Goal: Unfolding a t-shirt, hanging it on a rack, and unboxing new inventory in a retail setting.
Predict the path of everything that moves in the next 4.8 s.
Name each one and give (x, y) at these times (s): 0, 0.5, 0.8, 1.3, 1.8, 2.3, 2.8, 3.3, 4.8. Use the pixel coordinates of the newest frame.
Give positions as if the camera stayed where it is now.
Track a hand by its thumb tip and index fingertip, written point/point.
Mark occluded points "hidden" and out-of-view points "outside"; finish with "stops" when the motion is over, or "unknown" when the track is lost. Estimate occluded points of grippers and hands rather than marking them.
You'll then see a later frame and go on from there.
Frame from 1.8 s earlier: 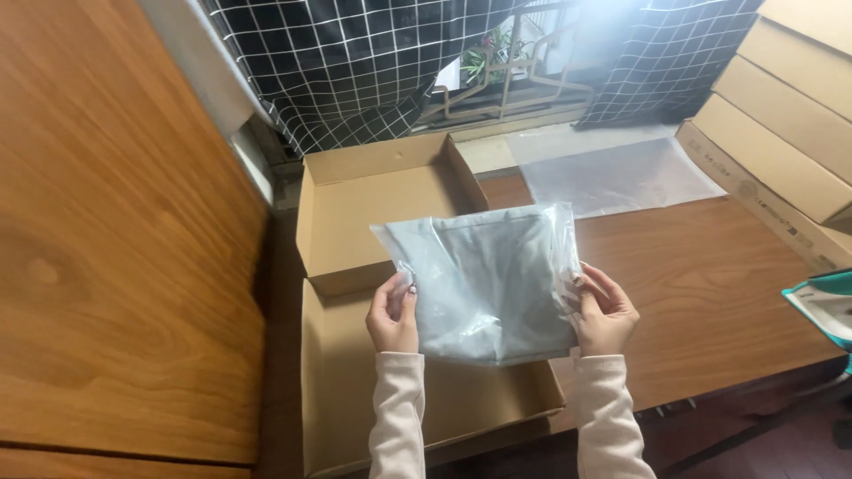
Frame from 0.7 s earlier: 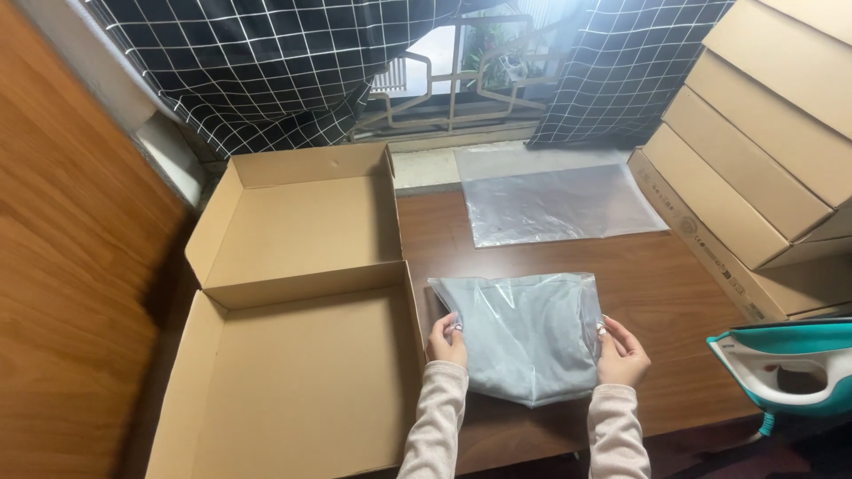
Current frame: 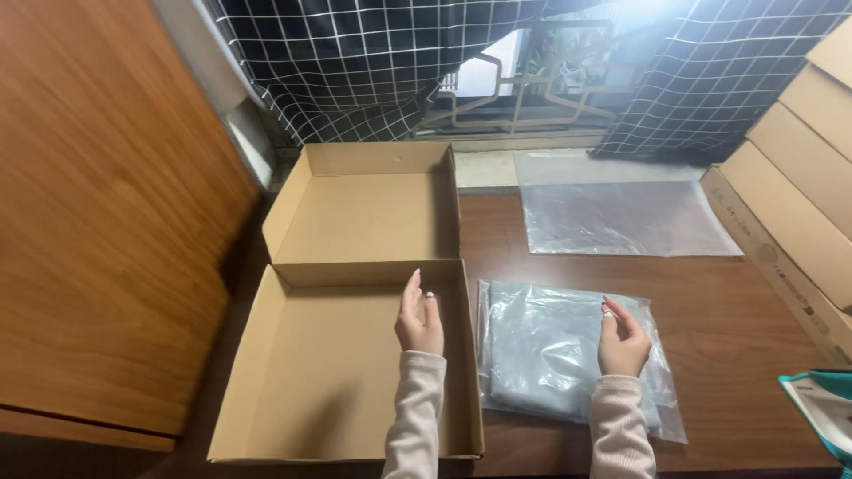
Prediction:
brown cardboard mailer box: (359, 306) (359, 306) (384, 273) (383, 277) (387, 286) (390, 294) (389, 303) (361, 362) (360, 384)
left hand: (431, 296)/(417, 270) (302, 268)/(281, 249) (281, 249)/(257, 232) (288, 252)/(275, 235) (284, 276)/(274, 262) (283, 305)/(258, 283) (283, 321)/(266, 307) (161, 350)/(166, 320) outside
right hand: (608, 317)/(610, 300) (490, 247)/(495, 240) (458, 219)/(472, 217) (463, 223)/(465, 229) (469, 255)/(470, 259) (467, 291)/(477, 272) (463, 308)/(473, 291) (511, 309)/(498, 285) outside

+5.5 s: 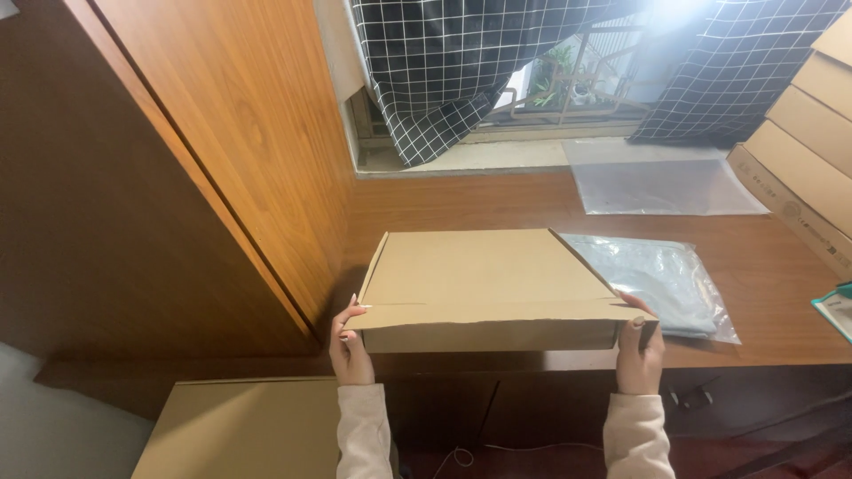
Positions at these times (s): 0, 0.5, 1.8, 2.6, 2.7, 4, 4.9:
brown cardboard mailer box: (486, 287) (500, 291) (494, 247) (475, 276) (471, 280) (478, 297) (421, 474)
left hand: (345, 333)/(366, 312) (334, 306)/(343, 274) (367, 262)/(343, 231) (354, 305)/(347, 292) (354, 313)/(350, 303) (356, 388)/(355, 376) outside
right hand: (636, 319)/(625, 298) (686, 289)/(656, 262) (635, 248)/(639, 214) (616, 292)/(598, 290) (614, 296)/(596, 298) (622, 376)/(619, 359) outside/(603, 444)

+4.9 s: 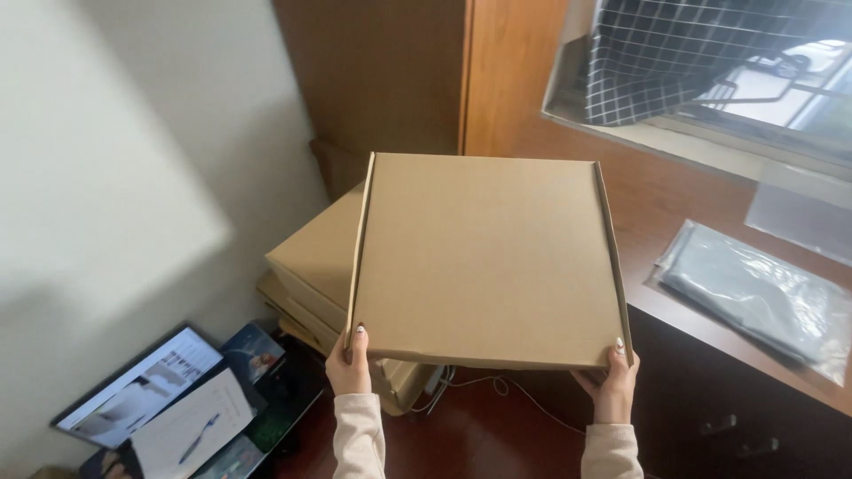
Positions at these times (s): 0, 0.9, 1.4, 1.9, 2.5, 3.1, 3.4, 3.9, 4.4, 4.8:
brown cardboard mailer box: (487, 258) (222, 300) (138, 312) (186, 256) (236, 182) (302, 198) (312, 216) (272, 220) (276, 243) (288, 261)
left hand: (362, 335)/(363, 328) (91, 466)/(106, 453) outside (88, 407)/(82, 405) (221, 282)/(199, 283) (232, 256)/(209, 262) (254, 262)/(229, 264) (237, 272)/(215, 277) (240, 295)/(222, 299) (248, 305)/(231, 313)
right hand: (618, 350)/(621, 337) (370, 301)/(371, 292) (298, 276)/(308, 276) (304, 257)/(335, 248) (248, 252)/(292, 234) (330, 265)/(358, 255) (338, 278)/(363, 271) (279, 296)/(315, 294) (276, 309)/(299, 339) (301, 331)/(310, 361)

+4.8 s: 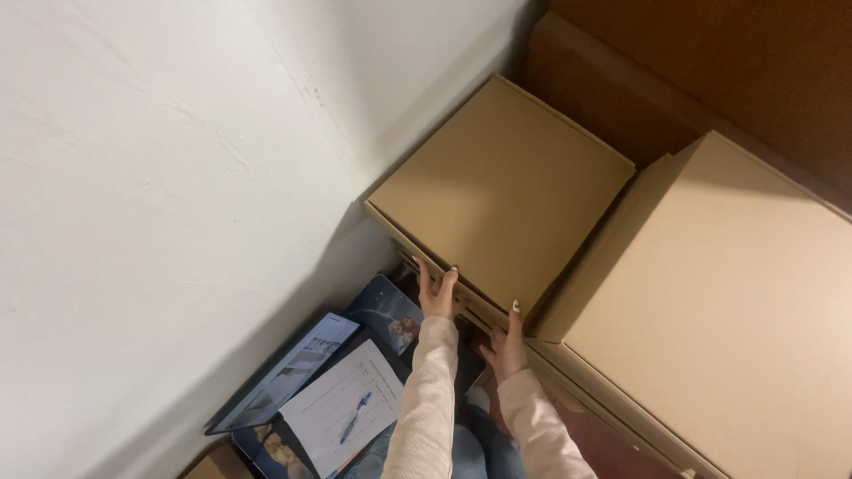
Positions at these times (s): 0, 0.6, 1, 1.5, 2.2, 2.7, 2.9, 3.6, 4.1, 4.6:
brown cardboard mailer box: (503, 193) (513, 195) (513, 190) (502, 223) (502, 223) (502, 223) (502, 223) (502, 223) hidden hidden
left hand: (464, 263)/(423, 254) (465, 268)/(428, 258) (463, 289)/(440, 277) (418, 279)/(410, 263) (453, 256)/(468, 233) (702, 289)/(719, 267) (824, 385)/(846, 359) outside outside outside
right hand: (520, 299)/(505, 318) (521, 309)/(521, 325) (508, 320)/(523, 330) (497, 304)/(493, 295) (713, 328)/(690, 326) outside outside outside outside outside

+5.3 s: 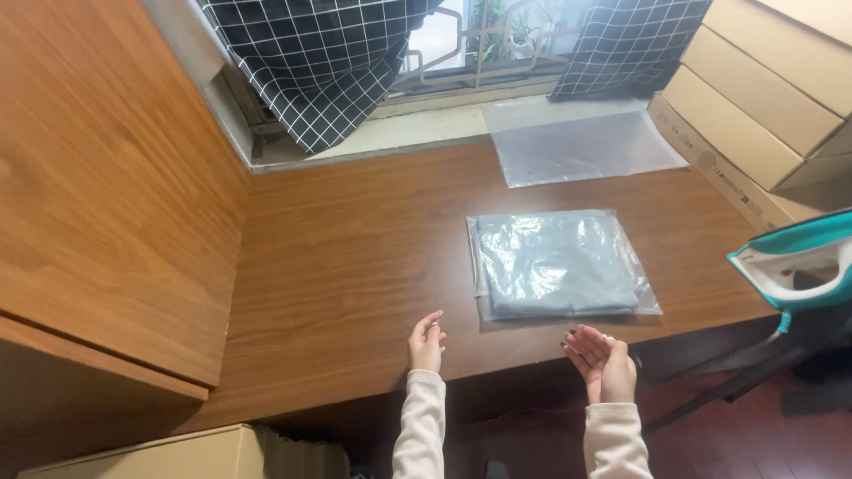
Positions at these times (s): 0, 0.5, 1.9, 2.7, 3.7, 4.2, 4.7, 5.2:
gray t-shirt in clear plastic bag: (558, 265) (558, 265) (508, 276) (452, 269) (429, 278) (467, 268) (456, 277) (428, 264)
left hand: (435, 329)/(439, 315) (465, 289)/(454, 277) (432, 285)/(430, 284) (374, 268)/(372, 268) (335, 249)/(332, 247) (404, 272)/(404, 278) (389, 269)/(379, 256) (356, 286)/(342, 277)
right hand: (608, 340)/(588, 332) (636, 267)/(620, 261) (587, 273)/(588, 264) (530, 254)/(544, 244) (462, 230)/(477, 218) (511, 244)/(531, 249) (496, 279)/(509, 304) (421, 297)/(426, 313)

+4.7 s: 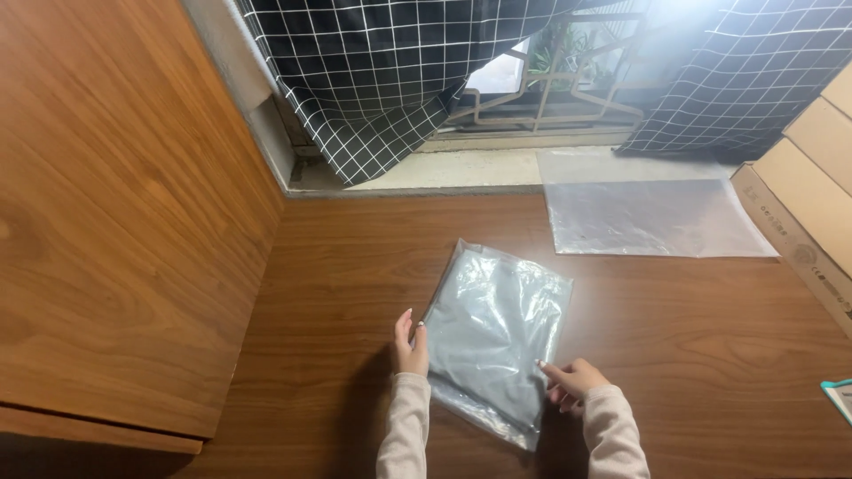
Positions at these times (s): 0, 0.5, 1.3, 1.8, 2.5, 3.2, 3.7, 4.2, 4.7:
gray t-shirt in clear plastic bag: (493, 338) (464, 316) (457, 285) (457, 285) (457, 285) (454, 238) (455, 246) (458, 261) (460, 277)
left hand: (421, 330)/(412, 312) (382, 344)/(369, 329) (404, 366)/(367, 333) (399, 329)/(367, 298) (382, 310)/(379, 286) (374, 239)/(372, 244) (368, 232)/(368, 230) (377, 276)/(379, 274) (383, 328)/(383, 340)
right hand: (540, 363)/(551, 394) (451, 373)/(454, 389) (531, 355)/(546, 318) (516, 316)/(533, 293) (515, 313)/(529, 284) (543, 231)/(542, 245) (534, 229)/(540, 216) (535, 263)/(550, 249) (532, 327)/(538, 328)

